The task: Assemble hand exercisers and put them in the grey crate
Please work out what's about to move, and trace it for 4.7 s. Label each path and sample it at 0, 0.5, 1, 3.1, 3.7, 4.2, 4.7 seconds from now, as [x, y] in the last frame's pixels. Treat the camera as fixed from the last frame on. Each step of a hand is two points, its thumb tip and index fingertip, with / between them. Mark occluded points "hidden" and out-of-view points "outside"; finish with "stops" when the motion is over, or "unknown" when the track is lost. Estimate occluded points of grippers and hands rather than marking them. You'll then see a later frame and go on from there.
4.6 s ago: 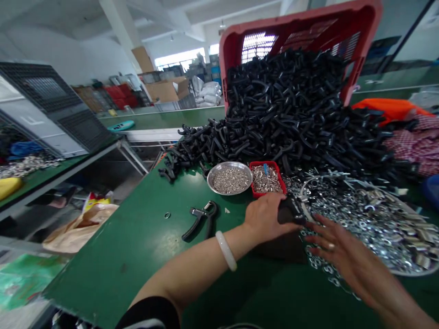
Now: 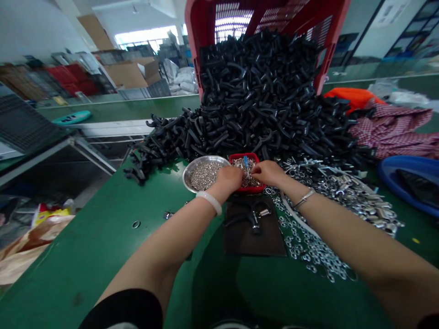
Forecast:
wooden-handled hammer: outside outside outside hidden [312, 241] [382, 261] outside
black plastic forked handle: [246, 204] [246, 204] [255, 202] stops
left hand: [243, 180]/[241, 177] [244, 173]/[244, 172] [252, 203]/[256, 204] [264, 239]/[258, 196] [263, 239]/[258, 197] [262, 241]/[256, 197] [262, 234]/[253, 205]
right hand: [253, 175]/[252, 175] [271, 204]/[270, 206] [271, 211]/[268, 210] unknown

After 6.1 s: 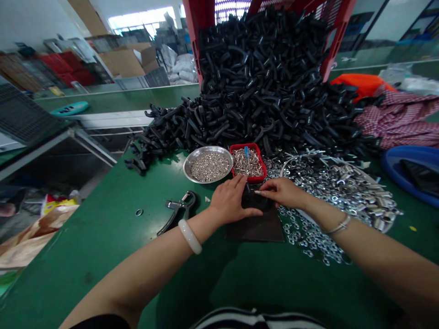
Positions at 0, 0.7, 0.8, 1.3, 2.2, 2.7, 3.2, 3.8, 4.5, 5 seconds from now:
black exerciser handle with spring: [250, 196] [248, 197] [248, 198] [249, 196] [247, 196] [247, 195] [248, 196] [247, 195] [239, 197] [239, 197]
black plastic forked handle: [257, 206] [255, 207] [256, 207] [256, 206] [256, 206] [256, 206] [257, 207] [257, 206] [243, 214] [243, 214]
small blue-handled tool: [246, 152] [246, 152] [246, 152] [247, 154] [272, 185] [275, 186] [272, 184] [268, 177] [256, 160] [251, 152]
left hand: [258, 208]/[247, 177] [255, 213]/[246, 184] [255, 212]/[245, 183] [256, 212]/[243, 182] [255, 212]/[243, 182] [255, 212]/[242, 183] [255, 212]/[242, 182] [255, 213]/[242, 182] [212, 174]/[211, 173] [210, 168]/[211, 167]
right hand: [259, 194]/[259, 195] [258, 196]/[257, 196] [257, 192]/[257, 191] [248, 165]/[248, 160] [258, 189]/[261, 188] [259, 190]/[260, 189] [257, 187]/[261, 187] [254, 184]/[258, 182] [231, 163]/[234, 165] [216, 168]/[216, 168]

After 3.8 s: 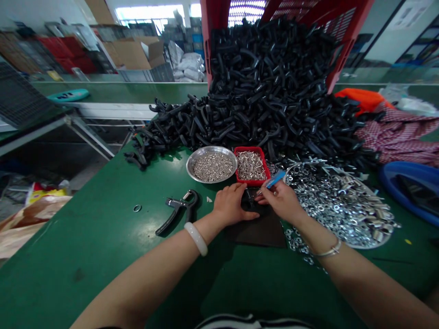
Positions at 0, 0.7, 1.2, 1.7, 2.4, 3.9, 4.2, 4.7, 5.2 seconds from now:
black plastic forked handle: [259, 209] [245, 216] [245, 216] [245, 217] [253, 212] [245, 217] stops
small blue-handled tool: [274, 181] [262, 163] [256, 155] stops
left hand: [258, 216]/[246, 184] [215, 174]/[214, 172] [215, 168]/[214, 167] [243, 196]/[244, 195] [250, 199]/[250, 198] [247, 193]/[247, 192] [238, 195]/[240, 193] [238, 196]/[239, 193] [240, 196]/[243, 191]
right hand: [260, 187]/[263, 185] [236, 164]/[238, 166] [220, 168]/[220, 168] [252, 182]/[250, 184] [270, 198]/[263, 189] [255, 198]/[253, 199] [253, 204]/[254, 204] [254, 203]/[252, 203] [254, 215]/[249, 205]

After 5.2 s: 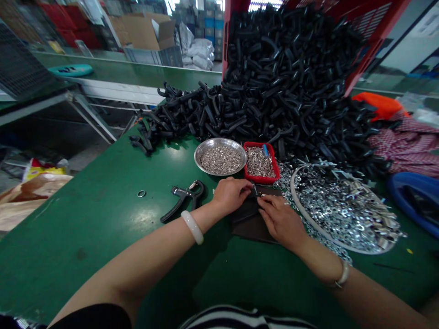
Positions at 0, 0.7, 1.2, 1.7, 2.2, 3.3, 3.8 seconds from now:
wooden-handled hammer: outside outside outside outside hidden [376, 246] [358, 234]
black exerciser handle with spring: [254, 194] [264, 201] [262, 199] [264, 198] [264, 199] stops
black plastic forked handle: [249, 213] [253, 215] [252, 213] [260, 210] stops
left hand: [249, 192]/[252, 187] [260, 201]/[276, 191] [257, 202]/[274, 195] [261, 206]/[264, 201] [259, 220]/[264, 202] [255, 217]/[264, 201] [255, 214]/[254, 193]
right hand: [262, 212]/[257, 202] [271, 221]/[263, 206] [271, 221]/[263, 207] unknown

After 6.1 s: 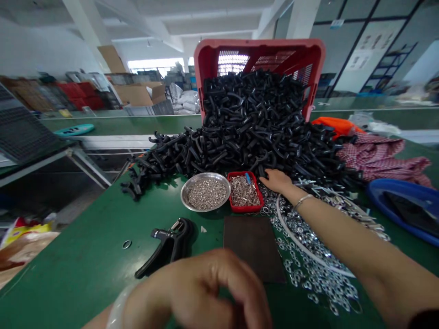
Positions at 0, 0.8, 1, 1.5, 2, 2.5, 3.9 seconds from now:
black plastic handle: [262, 172] [259, 212] [263, 215] [263, 220] [262, 219] [263, 219] [283, 235]
right hand: [262, 179]/[265, 175] [301, 200]/[296, 201] [306, 205]/[299, 202] [308, 207]/[306, 205] [344, 210]/[339, 205] [341, 216]/[336, 210] [345, 223]/[335, 214]

